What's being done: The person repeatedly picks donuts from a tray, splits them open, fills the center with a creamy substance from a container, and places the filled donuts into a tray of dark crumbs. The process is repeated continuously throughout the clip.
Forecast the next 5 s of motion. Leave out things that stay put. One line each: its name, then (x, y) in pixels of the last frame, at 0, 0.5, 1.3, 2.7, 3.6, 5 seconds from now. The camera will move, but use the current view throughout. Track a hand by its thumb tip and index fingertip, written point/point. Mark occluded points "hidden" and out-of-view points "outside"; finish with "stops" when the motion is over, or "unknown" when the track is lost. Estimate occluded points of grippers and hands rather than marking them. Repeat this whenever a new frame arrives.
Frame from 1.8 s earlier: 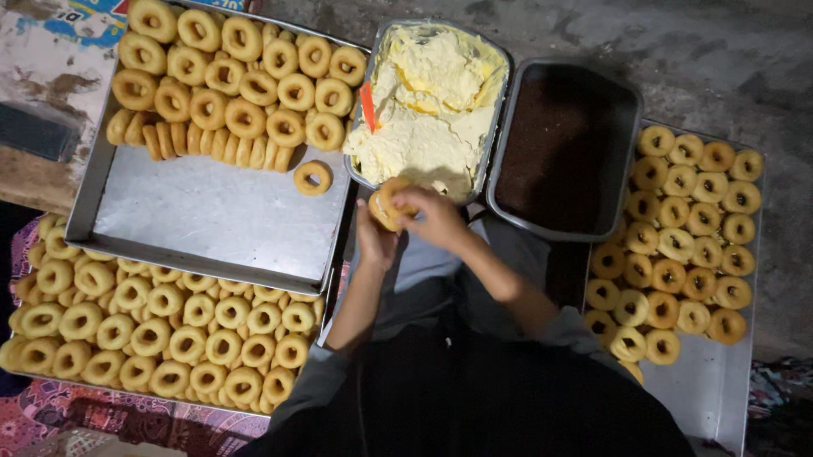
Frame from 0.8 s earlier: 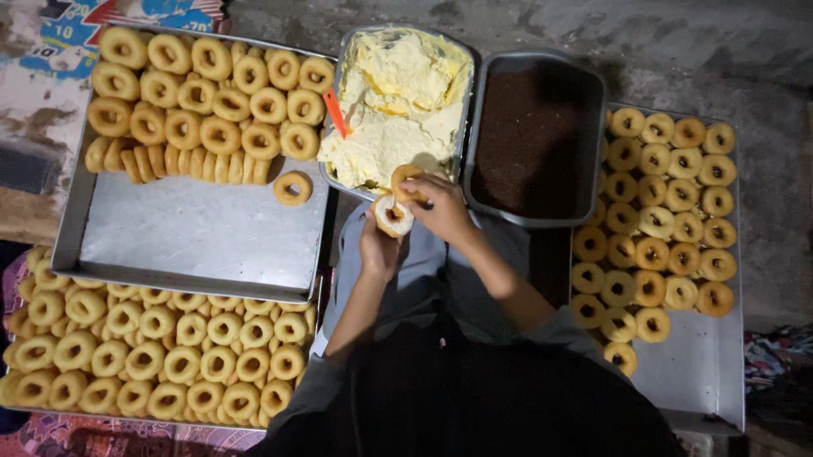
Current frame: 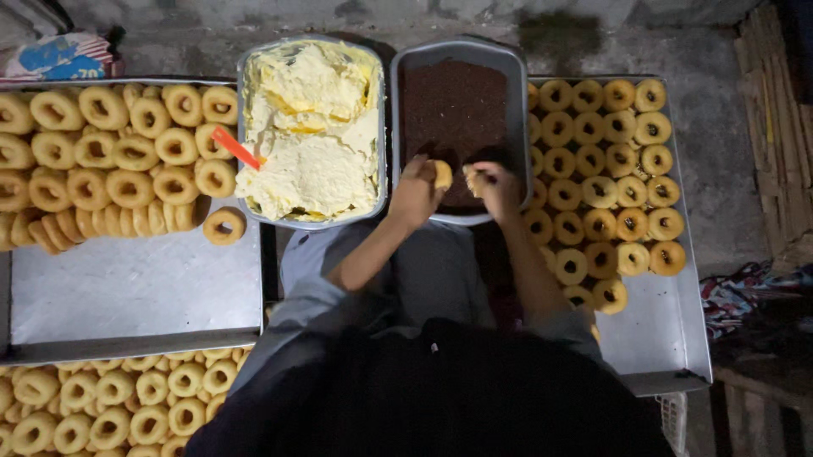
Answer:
golden ring donut: (440, 175) (435, 167) (645, 315) hidden hidden hidden
golden ring donut: (474, 180) (457, 152) (648, 306) (586, 366) stops
golden ring donut: (175, 185) (175, 185) (175, 185) (175, 185) (175, 185) (312, 242)
golden ring donut: (224, 226) (224, 226) (224, 226) (224, 226) (246, 228) (213, 242)
left hand: (436, 191)/(432, 178) (423, 162)/(437, 158) (288, 213)/(273, 203) (204, 361)/(169, 378) (245, 221)/(217, 241) (276, 232)/(290, 226)
right hand: (474, 174)/(472, 168) (457, 170)/(457, 156) (645, 306)/(652, 295) (593, 313)/(629, 284) (569, 263)/(595, 248) (314, 265)/(303, 238)

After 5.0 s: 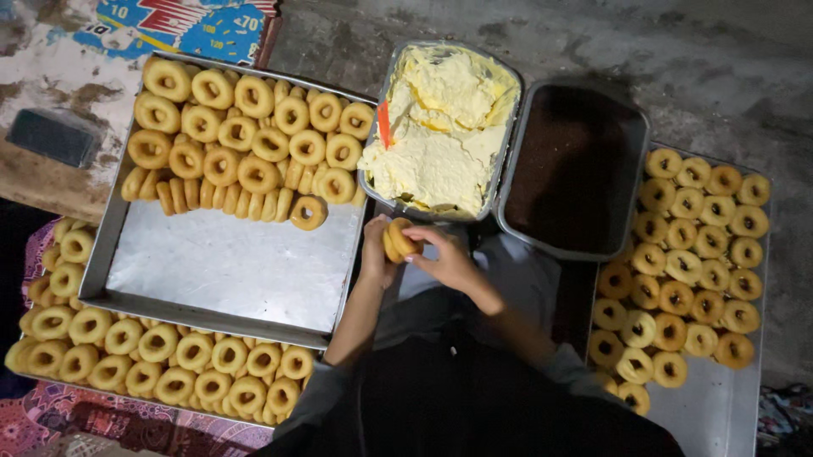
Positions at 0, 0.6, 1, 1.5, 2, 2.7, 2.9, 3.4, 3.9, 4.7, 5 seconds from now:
golden ring donut: (405, 236) (397, 210) (416, 189) (410, 197) (519, 200) (588, 201) (560, 188) (674, 287) (706, 378) stops
golden ring donut: (393, 244) (385, 220) (387, 215) (396, 218) (463, 210) (537, 195) (545, 197) hidden hidden hidden hidden
golden ring donut: (307, 212) (307, 212) (307, 212) (307, 212) (307, 212) (307, 212) (307, 212) (307, 212) (307, 212) (299, 182) (306, 186)
left hand: (378, 217)/(388, 215) (366, 207)/(389, 201) (364, 209)/(389, 197) (373, 206)/(396, 197) (448, 202)/(465, 197) (523, 190)/(532, 189) (525, 192)/(539, 190) (572, 202)/(569, 173) (355, 226)/(352, 219) (299, 185)/(284, 189) (335, 173)/(306, 177)
right hand: (409, 259)/(408, 231) (404, 229)/(403, 208) (417, 214)/(416, 198) (422, 220)/(419, 205) (516, 220)/(518, 205) (580, 220)/(591, 203) (573, 212)/(584, 194) (677, 299)/(673, 291) (712, 375)/(698, 379) (731, 336)/(732, 345) (636, 266)/(648, 270)

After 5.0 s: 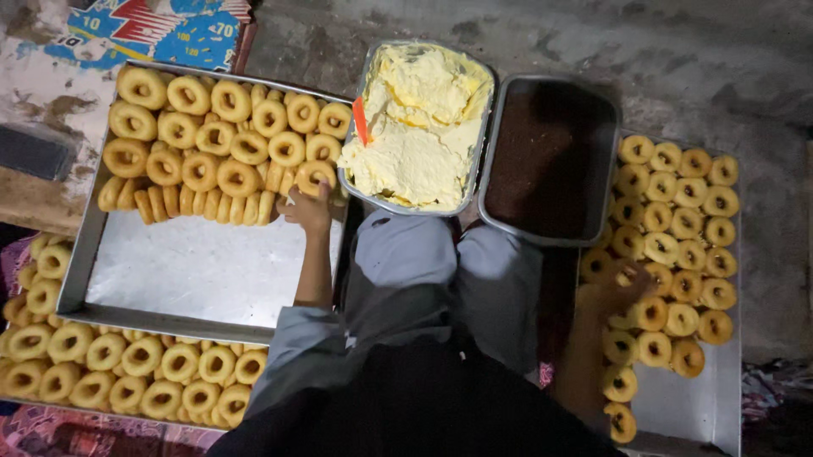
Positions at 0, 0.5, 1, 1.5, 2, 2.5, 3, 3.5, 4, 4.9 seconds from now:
golden ring donut: (292, 197) (391, 245) (376, 233) (377, 220) (385, 219) (455, 205) (518, 194) (523, 196) (720, 369) hidden
golden ring donut: (316, 179) (419, 245) (412, 173) (419, 175) (420, 184) (489, 200) (569, 207) (562, 186) (747, 366) (738, 364)
left hand: (321, 183)/(292, 188) (388, 244)/(383, 226) (350, 221)/(372, 217) (353, 220)/(372, 206) (361, 216)/(380, 203) (444, 200)/(458, 195) (517, 200)/(515, 189) (521, 188)/(532, 188) (540, 195)/(531, 162) (282, 207)/(250, 202)
right hand: (616, 258)/(628, 261) (423, 233)/(420, 223) (406, 194)/(408, 175) (410, 197)/(408, 178) (412, 203)/(411, 184) (491, 219)/(496, 199) (579, 213)/(571, 207) (568, 195)/(587, 179) (736, 363)/(734, 360) (730, 346)/(735, 351)

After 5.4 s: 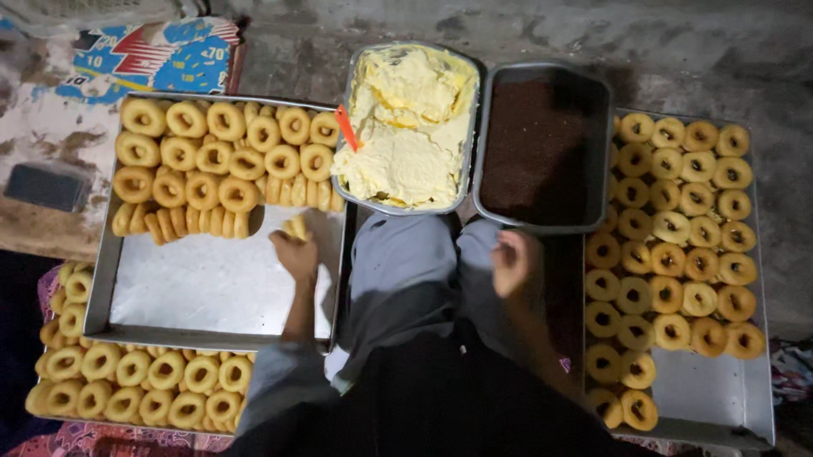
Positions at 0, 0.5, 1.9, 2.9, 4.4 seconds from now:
golden ring donut: (291, 231) (388, 259) (371, 230) (385, 216) (524, 181)
pale yellow ring donut: (301, 227) (402, 236) (375, 218) (398, 222) (543, 169)
left hand: (308, 229)/(288, 230) (367, 239)/(378, 241) (355, 227)/(368, 214) (372, 220)/(388, 205) (512, 175)/(526, 170)
right hand: (497, 244)/(505, 231) (400, 251)/(401, 226) (387, 231)/(378, 215) (422, 235)/(403, 225) (561, 178)/(571, 163)

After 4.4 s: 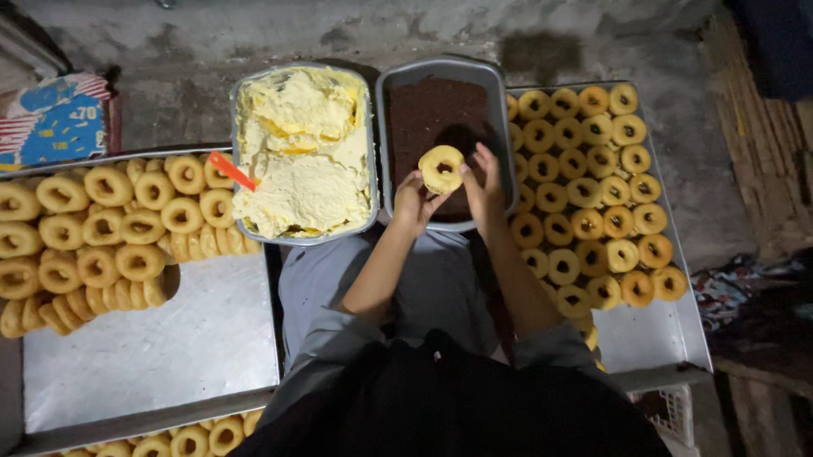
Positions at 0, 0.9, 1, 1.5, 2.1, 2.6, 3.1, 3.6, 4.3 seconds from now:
pale yellow ring donut: (442, 166) (614, 321) (611, 320) (605, 326) stops
golden ring donut: (140, 261) (140, 261) (140, 261) (140, 261) (129, 260) (94, 263) (321, 249) (283, 199) (262, 236)
golden ring donut: (98, 267) (98, 267) (98, 267) (98, 267) (98, 267) (87, 268) (288, 267) (278, 252) (279, 248)
left hand: (422, 174)/(434, 166) (267, 276)/(247, 270) (230, 292)/(208, 290) (152, 262)/(86, 285) (135, 249)/(99, 267) (95, 256)/(69, 276) (288, 265)/(279, 260) (247, 254)/(267, 242) (254, 250)/(275, 231)
right hand: (464, 170)/(470, 152) (621, 314)/(621, 303) (616, 314)/(625, 305) (610, 267)/(633, 262) (527, 240)/(535, 230) (471, 231)/(475, 221) (324, 245)/(322, 224) (295, 224)/(282, 205) (291, 248)/(277, 236)

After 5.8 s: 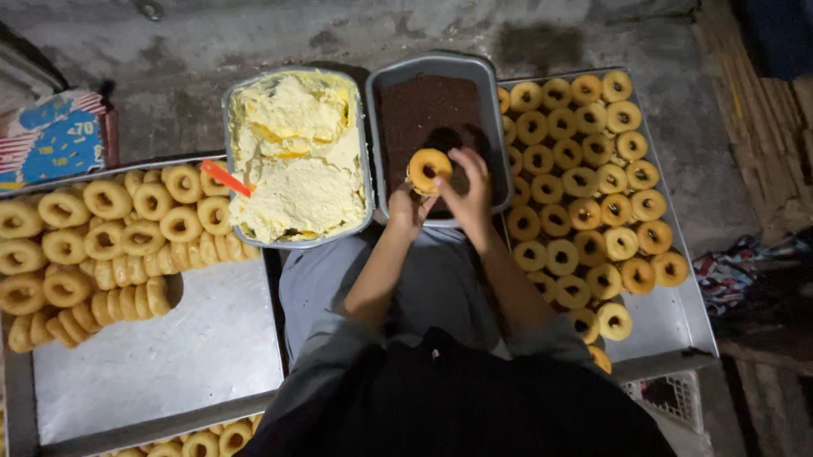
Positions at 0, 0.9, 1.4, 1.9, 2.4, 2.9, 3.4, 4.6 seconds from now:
golden ring donut: (429, 168) (653, 354) (622, 359) (628, 368) stops
golden ring donut: hidden hidden hidden (207, 296) (315, 291) (283, 267) (291, 259) (414, 191)
pale yellow ring donut: hidden hidden (158, 296) (217, 285) (321, 261) (299, 207) (313, 208) (450, 193)
left hand: (414, 179)/(427, 173) (369, 223)/(365, 214) (184, 279)/(158, 282) (226, 277)/(207, 289) (292, 274)/(312, 279) (256, 268)/(275, 249) (270, 263)/(282, 244) (414, 202)/(410, 202)
right hand: (443, 179)/(452, 159) (672, 334)/(679, 331) (627, 333)/(640, 330) (497, 257)/(513, 237) (317, 274)/(318, 243) (298, 230)/(291, 213) (307, 232)/(300, 216) (445, 191)/(446, 183)

